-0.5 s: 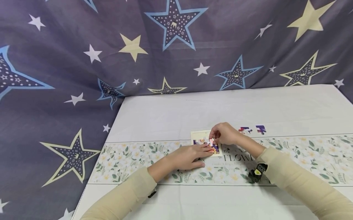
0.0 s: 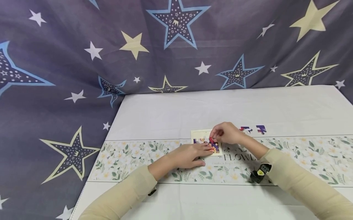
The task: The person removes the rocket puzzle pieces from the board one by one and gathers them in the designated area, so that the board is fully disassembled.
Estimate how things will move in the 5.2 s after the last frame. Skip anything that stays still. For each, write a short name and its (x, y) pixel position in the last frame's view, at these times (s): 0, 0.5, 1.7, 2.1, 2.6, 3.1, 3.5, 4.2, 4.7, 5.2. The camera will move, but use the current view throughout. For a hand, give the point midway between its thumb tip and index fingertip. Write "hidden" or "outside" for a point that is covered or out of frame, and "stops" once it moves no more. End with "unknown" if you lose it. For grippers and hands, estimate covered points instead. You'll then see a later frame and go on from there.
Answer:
red and purple puzzle piece: (213, 141) (213, 140) (215, 140) (223, 139) (239, 139) (258, 140) (265, 140) stops
right hand: (210, 139) (210, 139) (212, 136) (220, 136) (237, 135) (255, 136) (263, 136) (263, 137) (264, 137) (255, 131)

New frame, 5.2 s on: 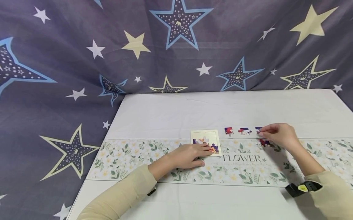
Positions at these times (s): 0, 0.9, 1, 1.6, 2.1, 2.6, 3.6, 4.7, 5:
white puzzle piece with rocket window: (204, 141) (204, 141) (204, 141) (205, 142) (205, 142) (205, 142) (204, 141) (210, 141) (213, 140)
right hand: (255, 132) (205, 141) (205, 141) (205, 142) (204, 141) (202, 139) (201, 138) (207, 137) (210, 137)

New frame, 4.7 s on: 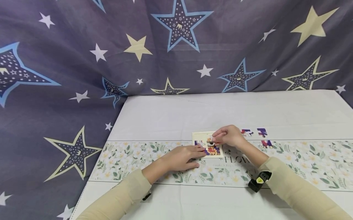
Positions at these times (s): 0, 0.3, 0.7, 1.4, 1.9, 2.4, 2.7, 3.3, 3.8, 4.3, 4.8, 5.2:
white puzzle piece with rocket window: (211, 142) (214, 141) (222, 142) (239, 142) (249, 144) stops
right hand: (209, 138) (212, 138) (219, 137) (237, 137) (245, 140) (246, 141) (245, 140) (246, 140) (247, 140) (233, 137) (205, 142) (199, 143)

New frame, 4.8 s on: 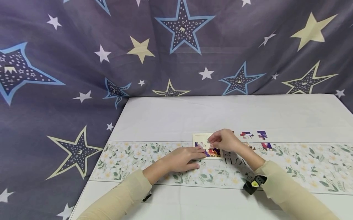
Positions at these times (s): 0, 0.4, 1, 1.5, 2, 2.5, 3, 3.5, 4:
right hand: (206, 143) (200, 145) (200, 145) (200, 145) (200, 144) (199, 143) stops

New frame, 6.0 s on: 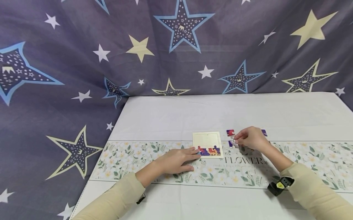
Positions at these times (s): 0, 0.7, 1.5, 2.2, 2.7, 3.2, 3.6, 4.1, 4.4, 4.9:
right hand: (231, 140) (228, 140) (216, 142) (212, 145) (213, 145) (213, 146) (213, 146) (210, 146) (210, 146) (217, 145)

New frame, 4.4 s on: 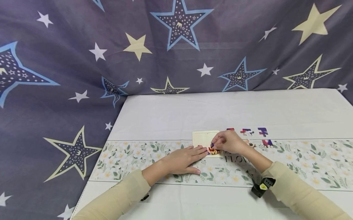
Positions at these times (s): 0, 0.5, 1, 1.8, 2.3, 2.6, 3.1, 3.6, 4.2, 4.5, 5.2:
purple puzzle piece with orange flame: (214, 150) (221, 149) (235, 149) (264, 153) (274, 156) stops
right hand: (210, 145) (216, 144) (230, 143) (260, 149) (270, 152) (270, 152) (270, 152) (258, 147) (216, 145) (207, 149) (207, 150)

